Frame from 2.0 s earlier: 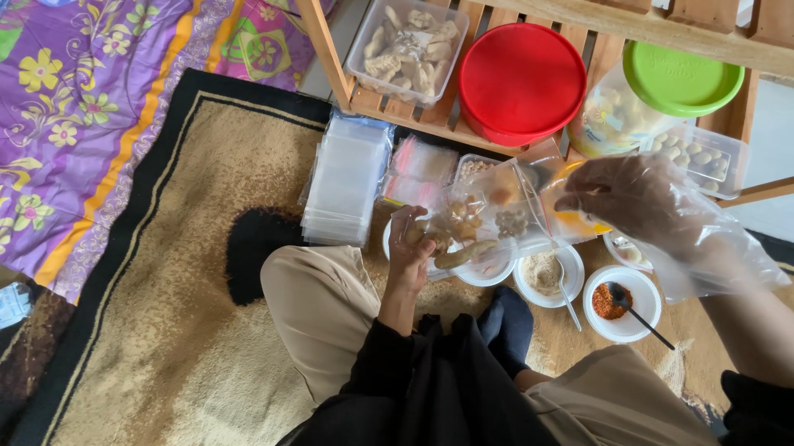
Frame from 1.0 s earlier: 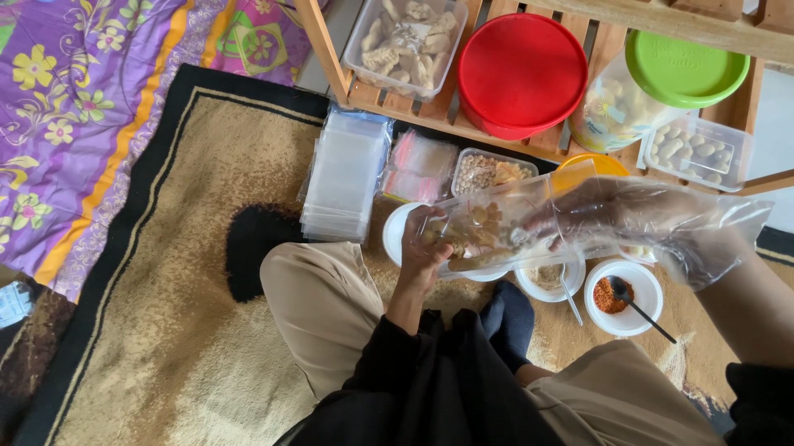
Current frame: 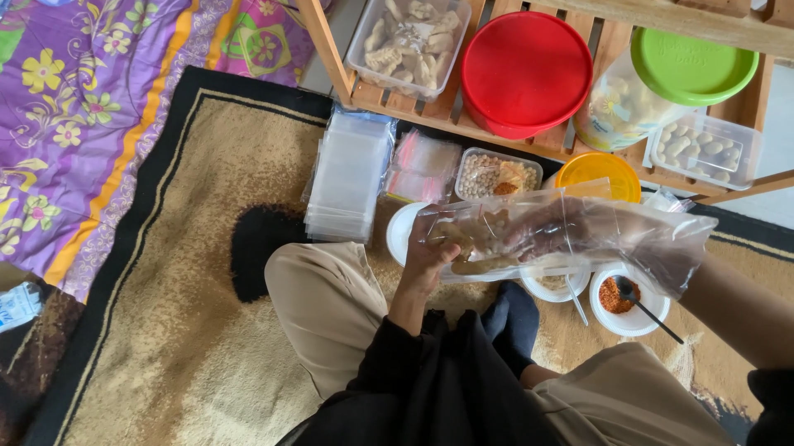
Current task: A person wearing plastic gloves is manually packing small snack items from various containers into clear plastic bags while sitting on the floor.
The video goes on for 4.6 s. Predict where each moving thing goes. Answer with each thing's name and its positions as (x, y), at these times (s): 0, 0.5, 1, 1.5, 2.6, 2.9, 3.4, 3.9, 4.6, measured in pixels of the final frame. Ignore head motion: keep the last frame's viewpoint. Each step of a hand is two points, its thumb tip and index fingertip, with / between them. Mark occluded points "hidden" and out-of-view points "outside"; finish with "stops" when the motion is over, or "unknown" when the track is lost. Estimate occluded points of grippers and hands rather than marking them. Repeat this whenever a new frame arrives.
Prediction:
clear zip pouch of snacks: (499, 235) (502, 237) (503, 235) (480, 208) (423, 180) (425, 179) (424, 180) (426, 179) (451, 192)
small packet of white round snacks: (499, 232) (495, 222) (504, 220) (461, 200) (408, 180) (411, 178) (409, 179) (408, 180) (430, 195)
small packet of red chili powder: (505, 188) (505, 188) hidden hidden hidden hidden hidden hidden (565, 189)
left hand: (461, 250)/(446, 210) (462, 249)/(455, 212) (460, 244)/(454, 210) (424, 229)/(422, 198) (380, 206)/(371, 186) (381, 205)/(372, 185) (380, 207)/(371, 186) (381, 212)/(368, 190) (399, 228)/(392, 197)
right hand: (543, 247)/(505, 223) (546, 239)/(504, 226) (576, 224)/(531, 204) (632, 142)/(618, 137) (523, 165)/(515, 161) (526, 168)/(519, 166) (535, 144)/(529, 156) (521, 177)/(512, 170) (596, 180)/(567, 157)

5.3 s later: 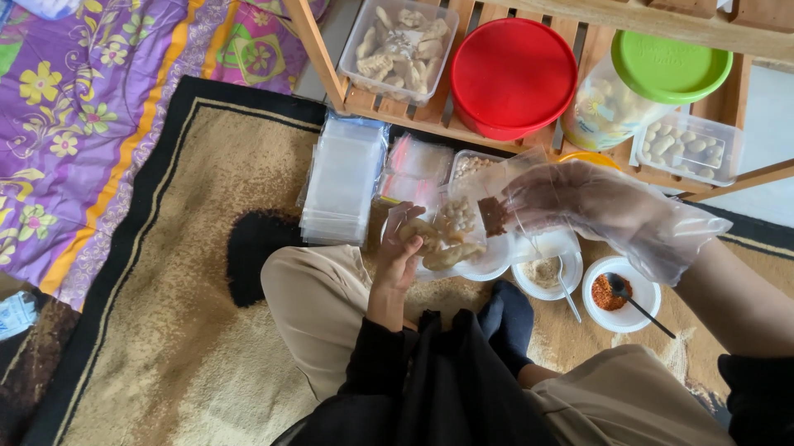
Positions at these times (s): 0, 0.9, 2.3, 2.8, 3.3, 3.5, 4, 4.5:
clear zip pouch of snacks: (469, 221) (486, 235) (482, 236) (470, 230) (479, 230) (467, 227) (476, 242) (474, 269)
small packet of white round snacks: (457, 217) (471, 224) (463, 227) hidden hidden hidden hidden hidden
small packet of red chili powder: (493, 216) (499, 239) (486, 240) (474, 227) (482, 229) (469, 225) (474, 238) hidden
left hand: (419, 240)/(410, 204) (436, 242)/(421, 202) (428, 245)/(420, 208) (420, 242)/(412, 205) (426, 244)/(417, 207) (414, 240)/(405, 203) (421, 242)/(419, 206) (427, 242)/(431, 214)
right hand: (533, 208)/(505, 196) (505, 220)/(492, 217) (536, 237)/(528, 238) (546, 222)/(557, 159) (531, 226)/(538, 226) (559, 210)/(574, 211) (536, 260)/(495, 240) (513, 292)/(474, 279)

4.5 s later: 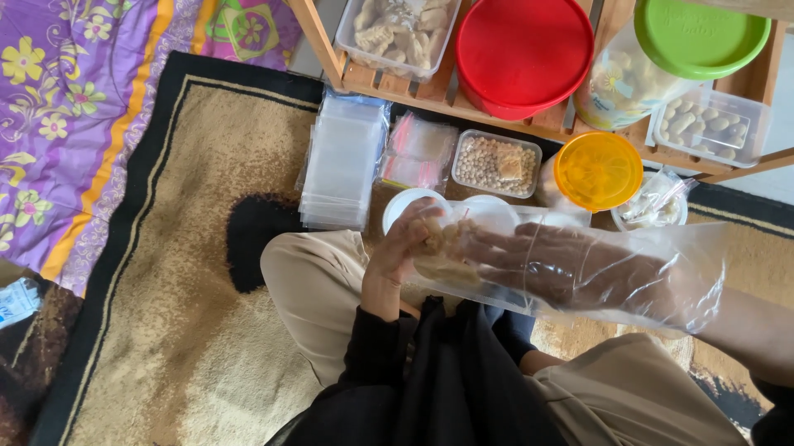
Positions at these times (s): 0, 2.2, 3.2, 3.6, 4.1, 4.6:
clear zip pouch of snacks: (478, 258) (405, 191) (450, 197) (465, 192) (468, 195) (481, 206)
small packet of red chili powder: hidden (403, 196) (439, 199) (454, 193) (468, 197) (475, 208)
small packet of beige seasoning: (510, 162) (517, 158) (552, 144) (547, 154) (503, 182) (501, 209)
left hand: (428, 230)/(433, 199) (363, 201)/(366, 170) (387, 213)/(386, 176) (404, 214)/(391, 177) (420, 221)/(392, 182) (437, 224)/(406, 181)
right hand: (519, 285)/(478, 271) (536, 170)/(529, 151) (592, 114)/(573, 125) (596, 131)/(571, 132) (543, 173)/(517, 163) (548, 201)/(502, 174)

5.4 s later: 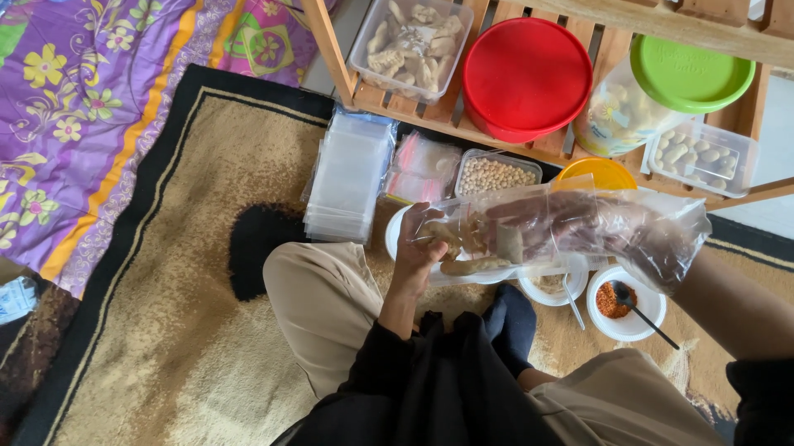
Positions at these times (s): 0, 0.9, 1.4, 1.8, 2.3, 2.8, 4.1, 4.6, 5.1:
clear zip pouch of snacks: (494, 233) (494, 240) (500, 248) (499, 245) (501, 245) (500, 240) (497, 245) (506, 226) (507, 263)
small packet of beige seasoning: (509, 242) (498, 240) (489, 241) (493, 239) (494, 237) (482, 231) hidden hidden hidden
left hand: (448, 244)/(427, 204) (444, 247)/(432, 208) (452, 247)/(442, 209) (451, 244)/(438, 206) (454, 245)/(446, 211) (435, 240)/(432, 209) (450, 250)/(436, 222) (448, 240)/(402, 197) (505, 233)/(520, 232)
right hand: (539, 243)/(493, 215) (565, 243)/(530, 236) (545, 257)/(503, 247) (522, 251)/(514, 258) (546, 238)/(507, 225) (581, 212)/(572, 199) (551, 201)/(588, 173) (565, 229)/(540, 204) (562, 250)/(537, 232)

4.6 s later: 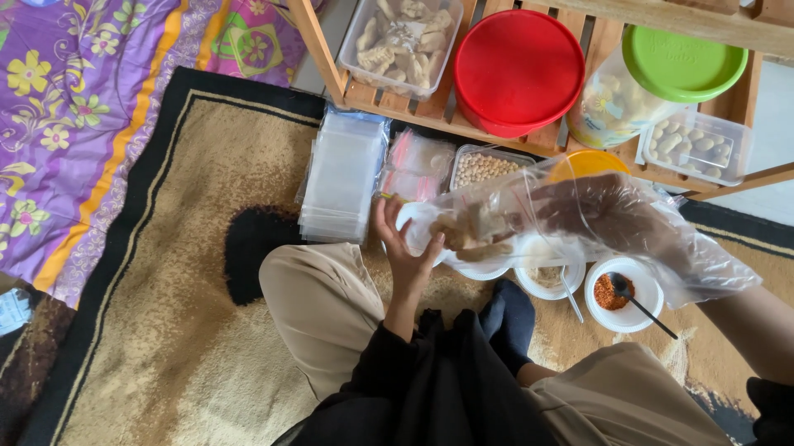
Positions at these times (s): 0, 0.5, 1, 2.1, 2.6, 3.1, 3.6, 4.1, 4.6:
clear zip pouch of snacks: (502, 223) (504, 261) (501, 261) (504, 260) (504, 256) (503, 245) (504, 248) (509, 253) (510, 258)
left hand: (444, 239)/(396, 197) (501, 231)/(516, 229) (495, 229)/(490, 239) (519, 247)/(523, 240) (501, 232)/(505, 230) (491, 237)/(492, 234) (493, 242)/(497, 235) (503, 247)/(487, 254) (511, 253)/(518, 243)
right hand: (562, 225)/(536, 201) (559, 246)/(533, 229) (559, 252)/(533, 242) (554, 247)/(560, 246) (557, 253)/(552, 245) (563, 228)/(560, 219) (556, 232)/(555, 224) (544, 237)/(551, 239) (569, 234)/(564, 242)

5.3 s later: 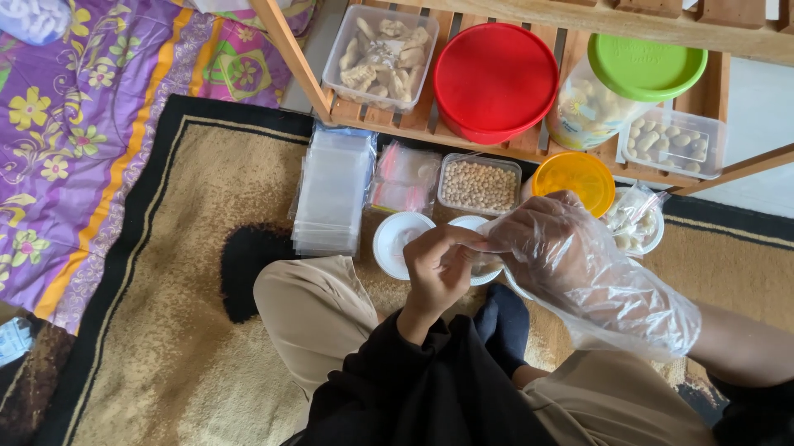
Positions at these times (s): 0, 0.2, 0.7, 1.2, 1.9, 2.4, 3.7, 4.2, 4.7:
clear zip pouch of snacks: (481, 256) (477, 258) (465, 253) (482, 260) (477, 234) (495, 190) outside outside outside
left hand: (482, 237)/(487, 249) (468, 237)/(474, 254) (432, 228)/(445, 237) (468, 237)/(486, 252) (466, 219)/(426, 182) (528, 217)/(436, 186) outside outside outside
right hand: (492, 236)/(500, 243) (489, 230)/(503, 243) (501, 224)/(501, 234) (501, 240)/(496, 241) (513, 219)/(518, 220) (540, 173)/(540, 159) outside (778, 112)/(789, 87) (747, 124)/(753, 104)

